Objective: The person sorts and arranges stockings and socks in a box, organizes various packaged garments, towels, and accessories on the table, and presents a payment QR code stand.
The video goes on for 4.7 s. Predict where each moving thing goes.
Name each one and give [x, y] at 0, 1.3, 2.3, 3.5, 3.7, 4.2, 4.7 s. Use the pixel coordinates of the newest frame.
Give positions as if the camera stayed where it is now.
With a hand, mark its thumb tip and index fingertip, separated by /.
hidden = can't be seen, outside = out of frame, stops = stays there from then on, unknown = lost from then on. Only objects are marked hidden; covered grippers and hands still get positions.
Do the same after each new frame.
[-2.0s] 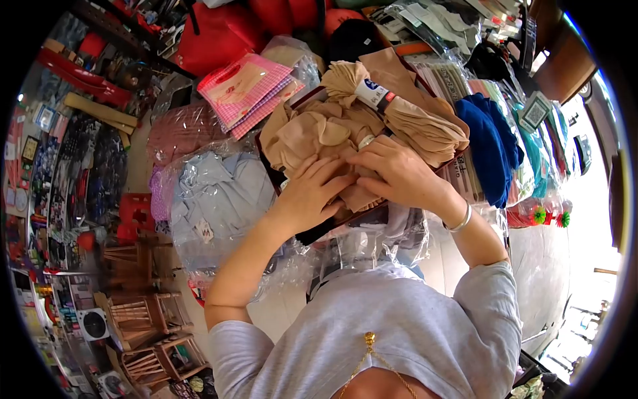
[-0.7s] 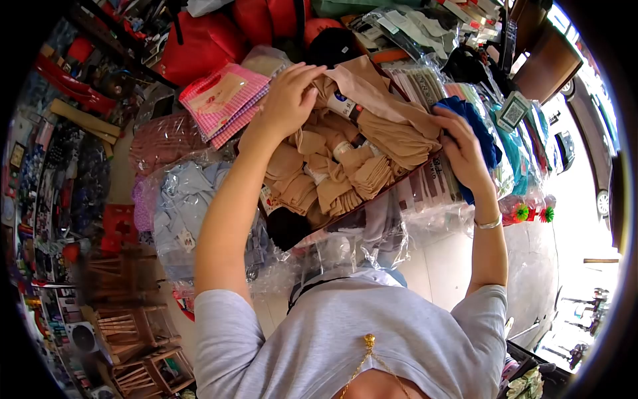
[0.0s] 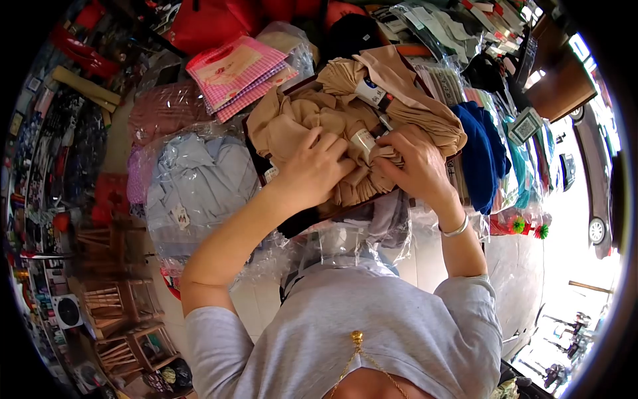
beige stocking bundle with red-edged label: [289, 148] [234, 119] [304, 98] [289, 135] [289, 135] [289, 135] [285, 155]
beige stocking bundle with white label: [339, 155] [339, 155] [394, 105] [348, 149] [352, 151] [333, 149] [333, 149]
left hand: [328, 182]/[345, 166] [199, 75]/[243, 54] [301, 87]/[314, 64] [348, 156]/[388, 141] [359, 163]/[392, 163] [284, 178]/[317, 158] [248, 115]/[249, 108]
right hand: [380, 159]/[386, 144] [347, 175]/[363, 104] [430, 73]/[405, 54] [471, 123]/[465, 108] [460, 122]/[454, 112] [452, 128]/[446, 120] [451, 130]/[447, 121]

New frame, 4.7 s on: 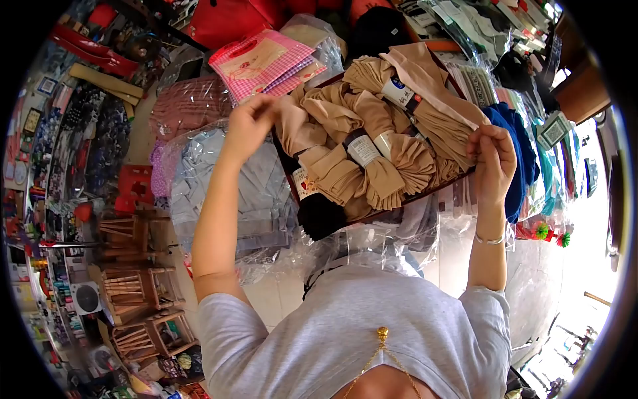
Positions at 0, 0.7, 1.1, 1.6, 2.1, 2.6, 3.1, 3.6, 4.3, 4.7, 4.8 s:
beige stocking bundle with blue label: [413, 104] [413, 104] [413, 104] [413, 104] [413, 104] [409, 81] [420, 42] [353, 140] stops
beige stocking bundle with red-edged label: [314, 155] [275, 110] [180, 93] [325, 162] [327, 170] stops
loose flat beige stocking: [431, 84] [431, 84] [431, 84] [431, 84] [431, 84] [431, 84] [431, 84] [431, 84] [436, 92] [344, 7] [344, 7]
left hand: [275, 113]/[276, 106] [269, 125]/[266, 94] [221, 109]/[209, 77] [318, 186]/[350, 145] [327, 168]/[351, 132] [349, 157]/[356, 127] [317, 125]/[320, 104] [327, 121]/[315, 94] [329, 148]/[320, 117] [276, 114]/[274, 106] [276, 112]/[281, 109]
right hand: [485, 137]/[482, 127] [485, 141]/[480, 132] [478, 141]/[474, 133] [473, 143]/[469, 137] [451, 132]/[443, 117] [398, 73]/[405, 45] [407, 91]/[404, 65] [425, 129]/[408, 116] [413, 128]/[405, 108] [454, 206]/[449, 206] [433, 227]/[432, 207]

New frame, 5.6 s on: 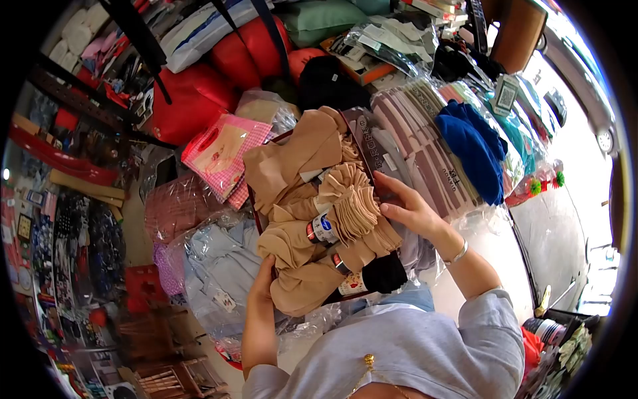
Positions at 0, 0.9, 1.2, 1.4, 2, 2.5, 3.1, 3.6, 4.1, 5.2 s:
red box of stockings: [319, 209] [311, 76] [318, 82] stops
clear plastic pack of ankle socks: [387, 44] [387, 44] [387, 44] [387, 44] [387, 44] [392, 39] [404, 101] [378, 177] [355, 197] [360, 198]
dark blue cloth: [473, 148] [473, 148] [473, 148] [473, 148] [473, 148] [473, 148] [473, 148] [481, 146] [424, 162] [418, 111]
left hand: [270, 253]/[284, 246] [322, 88]/[322, 78] [347, 83]/[345, 87] [349, 80]/[343, 87] [347, 88]/[347, 91] [279, 206]/[277, 191] [379, 178]/[355, 147] [334, 248]/[310, 230] [327, 246]/[307, 224] [326, 250]/[315, 229]
right hand: [381, 208]/[375, 175] [491, 168]/[473, 161] [488, 168]/[469, 164] [489, 163]/[468, 159] [498, 84]/[478, 79] [415, 57]/[419, 62] [440, 166]/[424, 138] [467, 157]/[469, 120] [428, 202]/[412, 140] [392, 114]/[396, 95]

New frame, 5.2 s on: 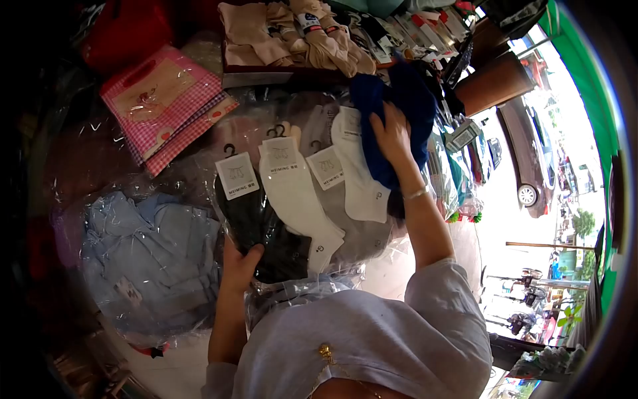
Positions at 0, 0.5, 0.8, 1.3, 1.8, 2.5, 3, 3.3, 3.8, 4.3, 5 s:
clear plastic pack of ankle socks: [304, 195] [307, 203] [309, 187] [322, 197] [322, 191] [353, 200] [424, 240] [423, 151] [351, 203] [333, 210] [318, 223]
dark blue cloth: [394, 125] [371, 125] [375, 188] [422, 203] [437, 201] [441, 208] [442, 212] [448, 226] [499, 225] [412, 172] [376, 176]
left hand: [258, 248]/[244, 219] [256, 248]/[238, 214] [255, 244]/[243, 215] [253, 244]/[233, 215] [252, 252]/[223, 228] [292, 305]/[300, 277] [322, 321]/[341, 321] [233, 95]/[231, 10] [249, 204]/[245, 191] [248, 218]/[235, 199] [243, 218]/[230, 202]
right hand: [368, 117]/[378, 100] [335, 126]/[342, 101] [320, 241]/[319, 205] [393, 221]/[405, 200] [419, 222]/[433, 200] [439, 190]/[438, 182] [462, 208]/[453, 197] [471, 215]/[462, 206] [496, 247]/[509, 212] [387, 137]/[390, 117] [314, 170]/[311, 140]

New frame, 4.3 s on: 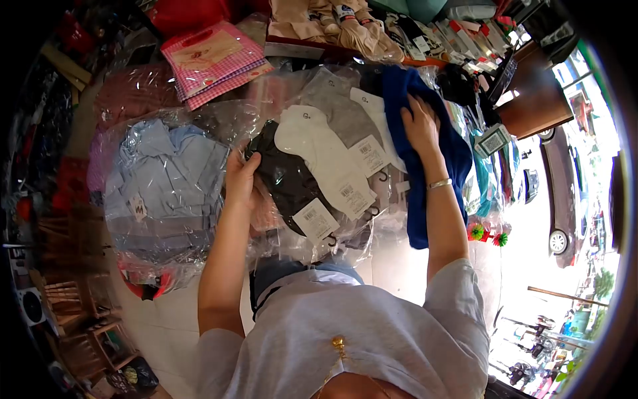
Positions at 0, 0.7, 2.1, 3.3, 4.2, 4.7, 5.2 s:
clear plastic pack of ankle socks: [334, 155] [324, 166] [341, 135] [474, 14] [410, 37] [406, 33] [406, 33]
dark blue cloth: [427, 150] [384, 138] [370, 177] [464, 186] [461, 157] [472, 152] [470, 154]
right hand: [403, 110]/[408, 93] [327, 124]/[328, 97] [325, 206]/[314, 175] [451, 183]/[460, 162] [451, 174]/[456, 153] [490, 142]/[487, 132] [490, 91]/[486, 85]

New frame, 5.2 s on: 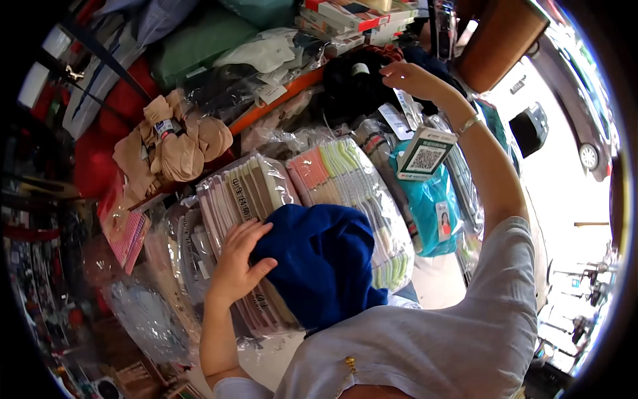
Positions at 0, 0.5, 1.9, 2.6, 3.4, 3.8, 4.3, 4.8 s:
dark blue cloth: [317, 264] [331, 268] [302, 281] stops
black stocking bundle: [357, 78] [353, 79] [483, 128] [527, 81] [437, 93] stops
black stocking bundle: hidden hidden [416, 95] [416, 95] [416, 95] [418, 73] [402, 64] [400, 60]
left hand: [278, 260]/[265, 227] [296, 242]/[276, 227] [463, 178]/[462, 170] [465, 153]/[468, 148] [459, 152]/[463, 146] stops
right hand: [381, 80]/[377, 70] [367, 88]/[374, 91] [492, 128]/[485, 107] [527, 78]/[519, 76] [454, 91]/[441, 73] [444, 68]/[442, 46] [417, 65]/[406, 43] [412, 55]/[412, 34]

